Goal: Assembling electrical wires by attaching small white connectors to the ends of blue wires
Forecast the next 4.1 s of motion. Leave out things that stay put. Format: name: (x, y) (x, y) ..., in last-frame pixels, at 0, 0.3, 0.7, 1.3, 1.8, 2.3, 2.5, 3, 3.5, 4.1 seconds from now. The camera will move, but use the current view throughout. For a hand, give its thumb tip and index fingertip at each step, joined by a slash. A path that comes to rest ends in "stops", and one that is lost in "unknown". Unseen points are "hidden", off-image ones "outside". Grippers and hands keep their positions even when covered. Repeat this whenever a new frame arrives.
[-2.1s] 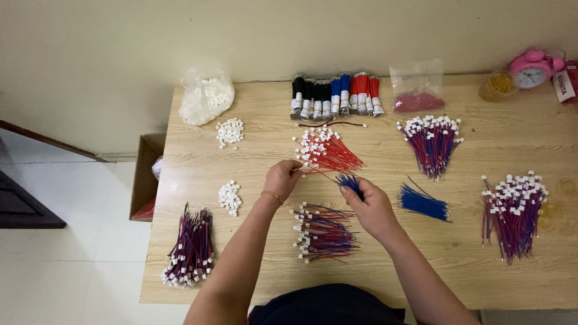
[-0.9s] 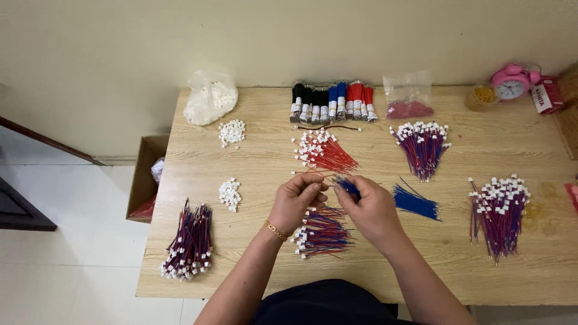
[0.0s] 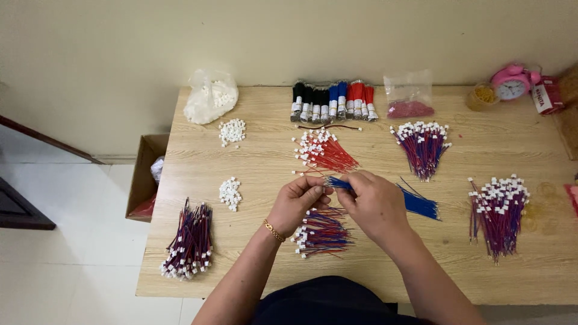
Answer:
bundle of blue wires: (340, 184) (342, 186) (341, 186) (338, 187) (340, 182) (340, 184) (340, 186) (339, 186) (331, 194) (356, 175)
red wire with white connector: (329, 190) (327, 189) (327, 190) (327, 190) (327, 188) (326, 189) (326, 191) (326, 193) (320, 200) (328, 200)
left hand: (320, 188)/(326, 184) (318, 185)/(325, 181) (320, 188)/(325, 183) (319, 187)/(324, 184) (317, 185)/(322, 183) (317, 187)/(322, 184) (318, 189)/(322, 184) (318, 192)/(323, 188) (316, 200)/(319, 197) (306, 179)/(301, 173)
right hand: (341, 193)/(342, 181) (337, 192)/(340, 188) (335, 194)/(338, 189) (334, 193)/(338, 188) (330, 191)/(335, 188) (330, 193)/(336, 190) (331, 191)/(337, 190) (329, 191)/(334, 193) (324, 195)/(328, 197) (353, 178)/(349, 183)

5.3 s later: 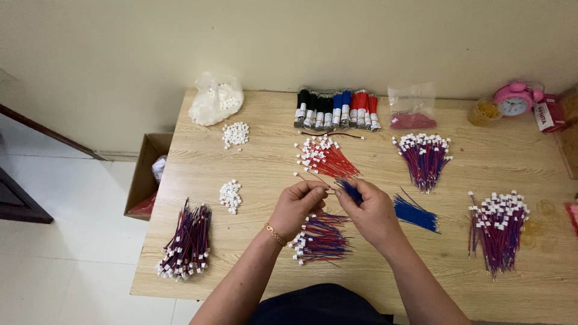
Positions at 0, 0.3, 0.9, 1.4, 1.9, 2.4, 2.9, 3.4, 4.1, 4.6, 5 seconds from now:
bundle of blue wires: (350, 190) (345, 195) (342, 195) (342, 194) (333, 197) (360, 175) (345, 182) (351, 189) (346, 196) (346, 195) (341, 193)
red wire with white connector: (331, 189) (327, 193) (328, 196) (329, 195) (324, 200) (322, 198) hidden hidden hidden hidden hidden
red wire with white connector: hidden hidden hidden (316, 184) (316, 184) (317, 187) (326, 176) (334, 187) (332, 195) stops
left hand: (323, 188)/(328, 189) (319, 186)/(327, 190) (323, 189)/(328, 193) (323, 191)/(328, 194) (319, 199)/(323, 201) (299, 189)/(296, 180) (316, 180)/(317, 175) (327, 188)/(330, 190) (323, 190)/(330, 190) stops
right hand: (338, 191)/(341, 188) (333, 198)/(338, 194) (333, 200)/(337, 196) (332, 198)/(335, 195) (326, 201)/(329, 201) (359, 177)/(353, 181) (339, 185)/(337, 186) (339, 191)/(339, 188) (339, 200)/(341, 196) (336, 199)/(341, 199) (333, 198)/(338, 197)

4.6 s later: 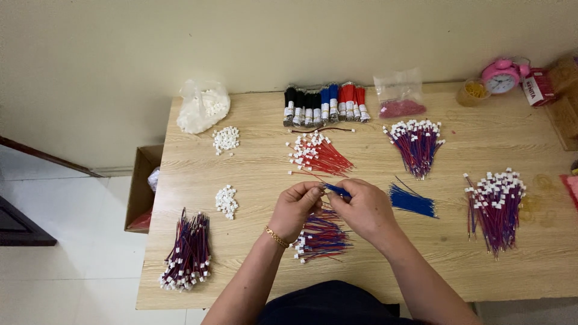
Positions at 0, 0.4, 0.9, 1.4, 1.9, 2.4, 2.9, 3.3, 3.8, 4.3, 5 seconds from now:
bundle of blue wires: (338, 190) (333, 189) (337, 185) (336, 187) (354, 174) (347, 176) (336, 182) (334, 188) (343, 185) (339, 181) (337, 186)
red wire with white connector: (308, 174) (308, 174) (308, 174) (308, 174) (308, 174) (307, 173) (322, 180) (336, 185) (327, 188) stops
left hand: (318, 189)/(323, 187) (316, 188)/(321, 187) (316, 186)/(320, 181) (318, 187)/(322, 187) (307, 199)/(305, 197) (291, 180)/(291, 177) (320, 186)/(320, 179) (324, 191)/(322, 189) (319, 190)/(321, 185) stops
right hand: (328, 196)/(334, 195) (326, 195)/(330, 194) (327, 192)/(330, 192) (326, 191)/(329, 191) (347, 175)/(343, 182) (343, 179)/(340, 183) (329, 187)/(328, 188) (330, 192)/(327, 195) (335, 190)/(335, 190) (334, 185)/(335, 179) (330, 189)/(336, 189)

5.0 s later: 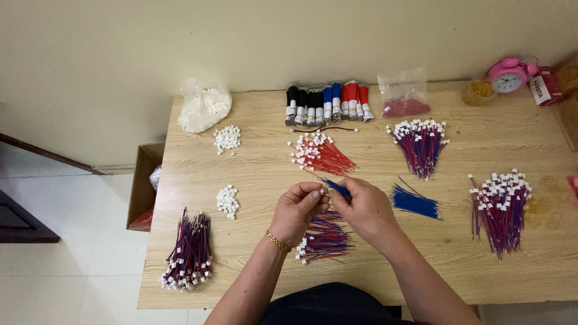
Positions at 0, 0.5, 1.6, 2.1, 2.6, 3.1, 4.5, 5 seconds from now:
bundle of blue wires: (338, 189) (330, 191) (340, 174) (339, 186) (347, 187) (342, 189) (342, 182) (358, 174)
red wire with white connector: (315, 175) (315, 175) (316, 174) (326, 187) (328, 194) (326, 195) (325, 199) (319, 189)
left hand: (318, 193)/(320, 188) (318, 196)/(320, 192) (302, 180)/(302, 177) (326, 186)/(326, 183) (322, 195)/(324, 188) (320, 196)/(323, 187) (316, 200)/(317, 194) (296, 163)/(292, 160)
right hand: (331, 191)/(337, 191) (325, 195)/(329, 196) (338, 182)/(336, 182) (334, 193)/(333, 191) (334, 195)/(336, 194) (330, 198)/(332, 195) (340, 191)/(335, 196) (353, 179)/(353, 183)

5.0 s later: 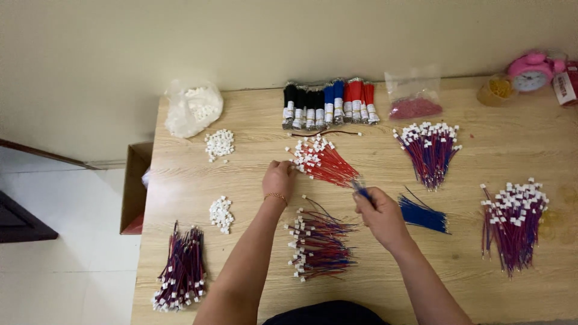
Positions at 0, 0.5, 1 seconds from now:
bundle of blue wires: (363, 192) (352, 191) (341, 214)
red wire with white connector: (311, 175) (309, 182) (322, 214)
left hand: (295, 170)/(291, 166) (294, 182)/(290, 175) (314, 214)/(316, 206)
right hand: (357, 198)/(357, 201) (342, 199)/(342, 200) (331, 221)/(335, 218)

